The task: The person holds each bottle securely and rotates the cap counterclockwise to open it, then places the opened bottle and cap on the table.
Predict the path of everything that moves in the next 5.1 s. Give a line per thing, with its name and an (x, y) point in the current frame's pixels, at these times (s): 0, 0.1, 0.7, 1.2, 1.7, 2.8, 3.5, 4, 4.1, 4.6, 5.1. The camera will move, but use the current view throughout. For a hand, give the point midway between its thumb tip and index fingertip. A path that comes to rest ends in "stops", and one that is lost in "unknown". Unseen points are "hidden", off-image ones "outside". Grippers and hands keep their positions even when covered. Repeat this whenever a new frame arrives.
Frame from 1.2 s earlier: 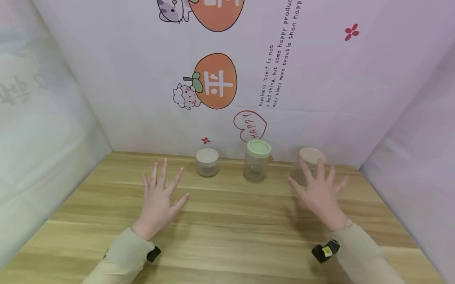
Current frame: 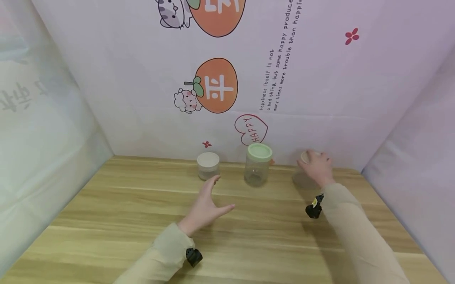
wide clear plastic jar: (306, 173) (306, 173) (305, 175) (295, 180) (275, 188) (242, 193) (232, 202) (228, 206) (228, 208) (225, 215) (226, 211)
beige jar lid: (311, 157) (312, 158) (317, 160) (309, 167) (289, 174) (253, 182) (243, 194) (240, 200) (242, 202) (243, 212) (243, 207)
left hand: (231, 190) (232, 190) (240, 190) (243, 191) (245, 191) (248, 194) (239, 200) (239, 206) (240, 208) (236, 215) (235, 211)
right hand: (307, 155) (308, 156) (317, 154) (309, 160) (292, 168) (253, 176) (242, 187) (237, 198) (239, 202) (243, 222) (251, 196)

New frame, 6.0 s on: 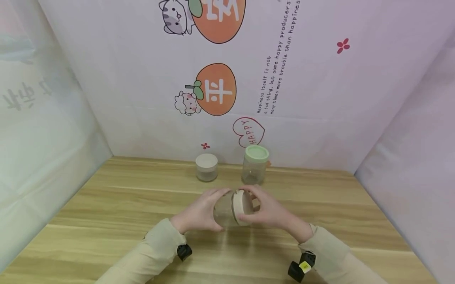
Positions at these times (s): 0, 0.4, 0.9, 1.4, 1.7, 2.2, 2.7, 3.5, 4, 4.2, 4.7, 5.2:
wide clear plastic jar: (225, 211) (223, 212) (222, 210) (220, 207) (223, 207) (225, 210) (223, 199) (216, 187) stops
beige jar lid: (243, 207) (242, 209) (243, 208) (239, 203) (241, 203) (245, 207) (253, 196) (289, 190) (291, 195) (292, 198) (297, 206) (299, 207)
left hand: (233, 209) (232, 211) (231, 210) (229, 207) (232, 207) (234, 210) (226, 200) (221, 190) stops
right hand: (242, 202) (244, 212) (245, 216) (243, 204) (241, 195) (242, 209) (254, 198) (296, 191) (299, 197) (300, 201) (301, 206) (303, 208)

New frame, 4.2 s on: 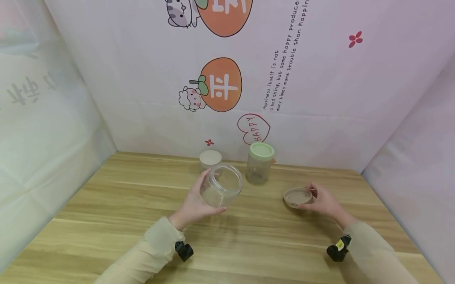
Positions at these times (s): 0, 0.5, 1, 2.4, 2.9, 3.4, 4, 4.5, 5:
wide clear plastic jar: (221, 186) (221, 186) (224, 185) (290, 177) (290, 174) (290, 174) (294, 173) stops
beige jar lid: (298, 197) (302, 205) (305, 207) (302, 210) stops
left hand: (226, 189) (226, 189) (229, 188) (292, 177) (296, 176) (298, 175) (292, 172) (295, 175) (278, 182)
right hand: (306, 200) (306, 206) (309, 207) (332, 198) (327, 201) (324, 204) (325, 205) (316, 201) (308, 196)

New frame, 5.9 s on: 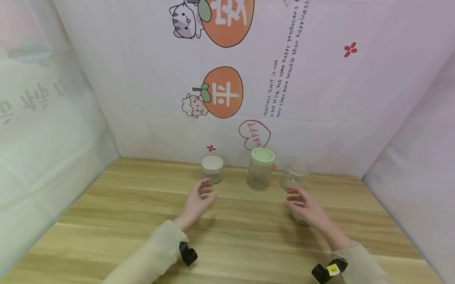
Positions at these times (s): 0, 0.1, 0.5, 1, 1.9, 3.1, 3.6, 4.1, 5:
tall clear plastic jar: (260, 174) (260, 174) (260, 174) (259, 173) (256, 173) (241, 188) (229, 194) (224, 197) (225, 206)
light green jar lid: (263, 155) (263, 155) (263, 155) (261, 155) (259, 158) (253, 171) (241, 180) (234, 185) (237, 193)
left hand: (219, 188) (217, 189) (214, 192) (218, 193) (223, 190) (229, 189) (234, 196) (233, 197) (233, 204)
right hand: (290, 194) (288, 192) (275, 164) (259, 154) (254, 155) (250, 166) (237, 176) (229, 181) (231, 193)

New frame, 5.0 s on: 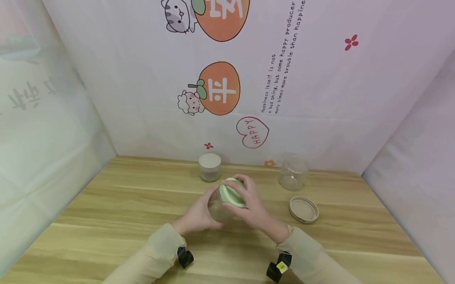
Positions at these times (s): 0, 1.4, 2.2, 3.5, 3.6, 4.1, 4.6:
tall clear plastic jar: (222, 205) (223, 217) (219, 220) (218, 219) (217, 219) (213, 216) (213, 216)
light green jar lid: (233, 193) (241, 213) (237, 215) (237, 215) (237, 212) (232, 209) (233, 209)
left hand: (230, 203) (229, 219) (227, 220) (225, 220) (224, 219) (221, 217) (221, 217)
right hand: (227, 193) (238, 205) (233, 215) (235, 211) (234, 211) (231, 212) (232, 216)

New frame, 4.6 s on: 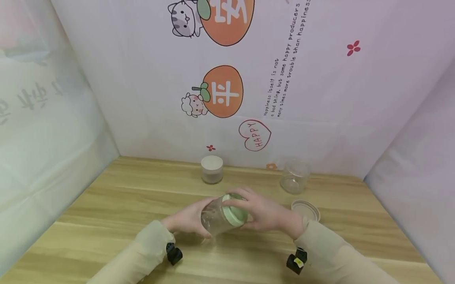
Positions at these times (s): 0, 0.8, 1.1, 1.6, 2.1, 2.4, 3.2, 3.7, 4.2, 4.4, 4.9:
tall clear plastic jar: (215, 218) (216, 220) (215, 220) (214, 219) (215, 219) (217, 215) (211, 211) (208, 205) (213, 182) (216, 181) (232, 176)
light green jar lid: (235, 210) (235, 213) (236, 212) (235, 213) (239, 213) (248, 200) (255, 205) (253, 210) stops
left hand: (223, 218) (224, 221) (224, 220) (220, 221) (221, 221) (218, 218) (213, 214) (212, 207) (221, 186) (224, 183) (240, 176)
right hand: (234, 217) (231, 208) (231, 214) (232, 215) (236, 214) (247, 200) (261, 208) (257, 211) (261, 207) (269, 200) (280, 195)

